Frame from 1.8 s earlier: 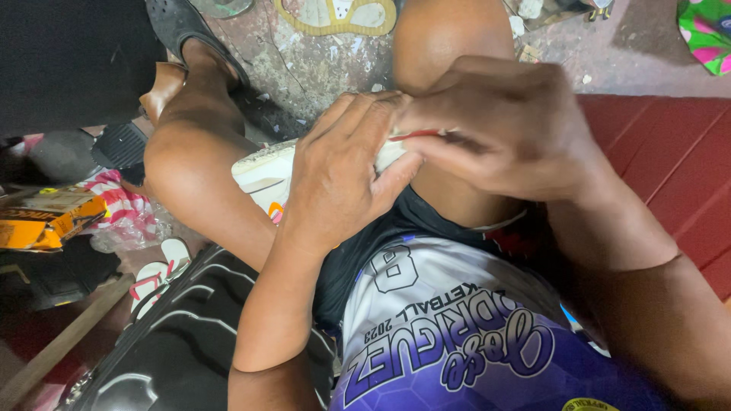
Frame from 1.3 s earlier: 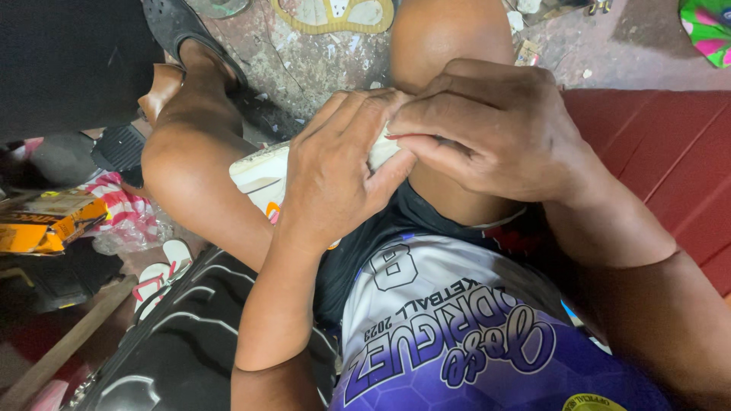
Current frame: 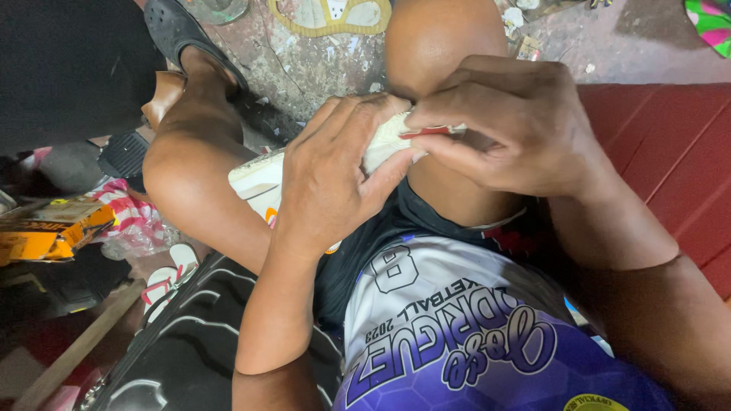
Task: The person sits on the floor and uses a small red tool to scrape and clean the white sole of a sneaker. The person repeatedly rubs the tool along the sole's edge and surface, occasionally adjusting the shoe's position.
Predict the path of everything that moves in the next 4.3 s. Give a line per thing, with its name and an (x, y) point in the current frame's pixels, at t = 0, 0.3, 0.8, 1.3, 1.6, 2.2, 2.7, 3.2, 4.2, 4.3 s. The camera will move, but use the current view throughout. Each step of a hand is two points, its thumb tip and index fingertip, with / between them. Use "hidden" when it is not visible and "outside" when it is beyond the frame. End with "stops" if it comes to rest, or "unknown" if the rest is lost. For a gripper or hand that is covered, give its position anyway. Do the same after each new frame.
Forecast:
white sneaker with pink and orange logo: (326, 176) (323, 176) (323, 177) (324, 175) (322, 176) (324, 175) (325, 173) (340, 157) (370, 156) (368, 155)
small red piece of sandpaper: (432, 131) (428, 135) (430, 133) (433, 131) hidden hidden hidden hidden (482, 97) (483, 99)
left hand: (417, 154)/(395, 105) (418, 153)/(397, 103) (413, 155)/(394, 103) (417, 151)/(395, 102) (408, 153)/(394, 99) (408, 155)/(394, 100) (415, 152)/(399, 100) (418, 142)/(396, 91) (423, 141)/(406, 92) (421, 143)/(404, 95)
right hand: (411, 135)/(415, 117) (406, 135)/(410, 119) (404, 143)/(408, 126) (421, 138)/(429, 114) (404, 142)/(402, 128) (398, 140)/(402, 126) (399, 134)/(405, 122) (474, 87)/(468, 79) (440, 131)/(453, 101) (443, 128)/(452, 102)

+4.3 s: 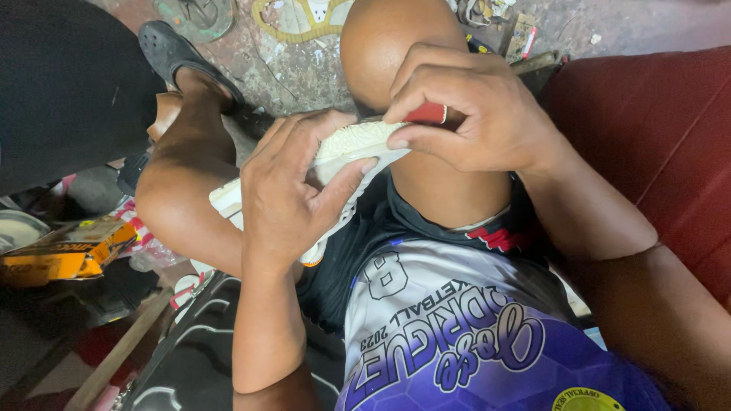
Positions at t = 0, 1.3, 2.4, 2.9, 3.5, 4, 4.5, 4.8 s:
white sneaker with pink and orange logo: (318, 180) (318, 152) (311, 161) (313, 158) (314, 164) stops
small red piece of sandpaper: (426, 113) (449, 125) (452, 120) (470, 97) (425, 119) (419, 118) (429, 122) (423, 123)
left hand: (372, 162)/(344, 120) (390, 158)/(365, 113) (387, 156)/(360, 110) (386, 158)/(359, 112) stops
right hand: (392, 145)/(394, 120) (401, 155)/(406, 117) (392, 139)/(403, 114) (406, 125)/(401, 99) (369, 142)/(390, 115) (367, 143)/(392, 116) (378, 145)/(388, 116) (368, 142)/(389, 118)

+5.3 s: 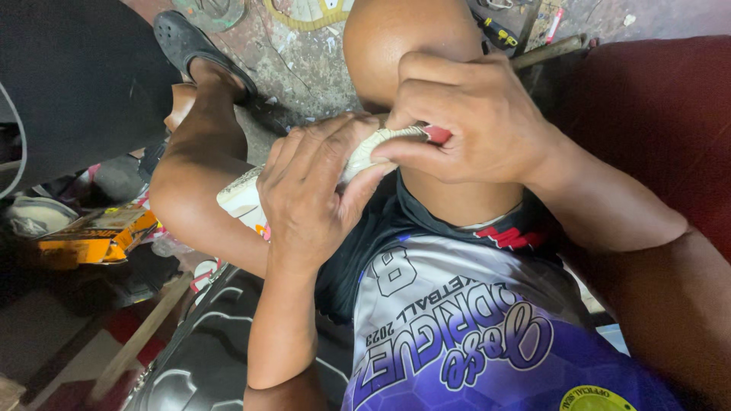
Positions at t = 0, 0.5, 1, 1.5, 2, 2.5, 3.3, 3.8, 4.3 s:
white sneaker with pink and orange logo: (321, 179) (320, 179) (324, 176) (324, 179) (320, 179) (322, 175) (332, 146) (332, 148) (356, 205)
small red piece of sandpaper: (437, 135) (448, 132) (462, 119) (442, 109) (465, 128) (474, 120) (487, 107) (475, 130) (484, 118)
left hand: (393, 166)/(366, 123) (397, 167)/(366, 121) (400, 167)/(372, 118) (402, 170)/(368, 121) (397, 169)/(368, 121) (397, 165)/(366, 118) (394, 170)/(353, 123) (375, 186)/(331, 146) (377, 176)/(334, 129)
right hand: (380, 158)/(401, 132) (392, 155)/(400, 130) (404, 160)/(403, 123) (374, 130)/(404, 121) (411, 146)/(400, 128) (378, 125)/(411, 112) (434, 169)/(412, 101) (412, 164)/(396, 122) (416, 166)/(408, 107)

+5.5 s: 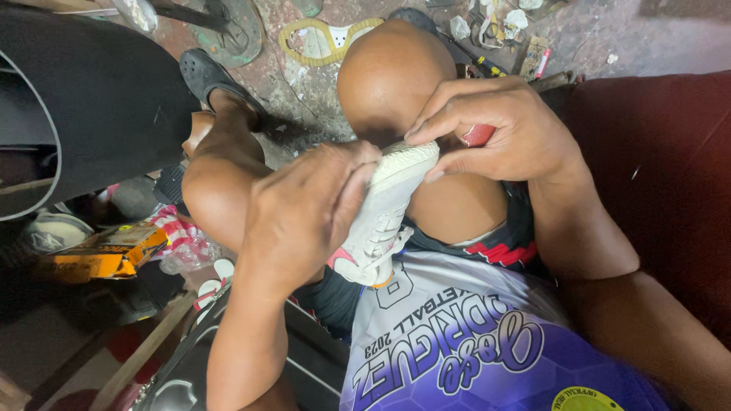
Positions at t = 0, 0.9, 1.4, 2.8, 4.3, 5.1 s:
white sneaker with pink and orange logo: (371, 211) (378, 210) (366, 215) (274, 192) (281, 178) (274, 183)
small red piece of sandpaper: (477, 135) (472, 136) (477, 138) hidden (405, 145) (411, 160)
left hand: (371, 171)/(365, 153) (361, 181)/(358, 179) (322, 176)/(313, 163) (340, 227)/(317, 187) (360, 165)/(342, 121) (362, 166)/(342, 118)
right hand: (434, 176)/(419, 139) (430, 170)/(417, 132) (437, 176)/(419, 143) (485, 100)/(464, 81) (396, 154)/(398, 139) (389, 154)/(387, 147)

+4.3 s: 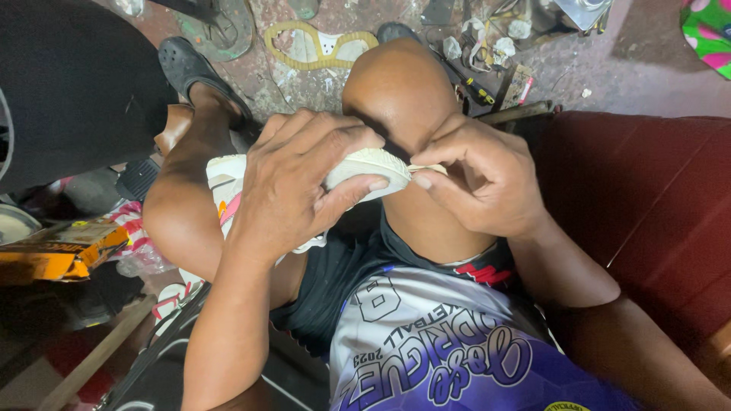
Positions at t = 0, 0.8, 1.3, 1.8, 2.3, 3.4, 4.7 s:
white sneaker with pink and orange logo: (303, 194) (293, 199) (291, 201) (293, 202) (289, 204) (292, 208) (278, 217)
small red piece of sandpaper: (427, 169) (432, 184) (423, 184) (420, 172) (429, 187) (441, 186) (414, 189)
left hand: (385, 186)/(371, 141) (386, 187)/(372, 138) (389, 191)/(375, 142) (394, 194)/(378, 147) (393, 197)/(369, 150) (397, 200)/(374, 157) (404, 203)/(354, 116)
right hand: (415, 176)/(421, 162) (409, 176)/(410, 170) (404, 176)/(406, 169) (402, 170)/(403, 158) (405, 182)/(406, 174) (417, 181)/(419, 175) (389, 184)/(389, 178)

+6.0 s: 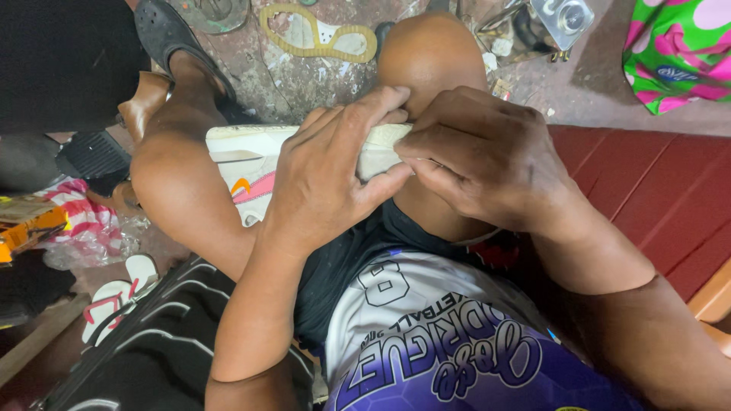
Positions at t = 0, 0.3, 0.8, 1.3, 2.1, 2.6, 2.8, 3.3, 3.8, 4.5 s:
small red piece of sandpaper: hidden hidden (438, 159) (443, 156) hidden hidden hidden (444, 145) (432, 132) (427, 133)
right hand: (409, 156)/(412, 145) (397, 156)/(402, 144) (411, 162)/(408, 147) (419, 161)/(425, 149) (403, 155)/(405, 146) (412, 161)/(414, 150) (402, 156)/(401, 144) (417, 143)/(416, 133) (391, 153)/(406, 121) (386, 146)/(408, 116)

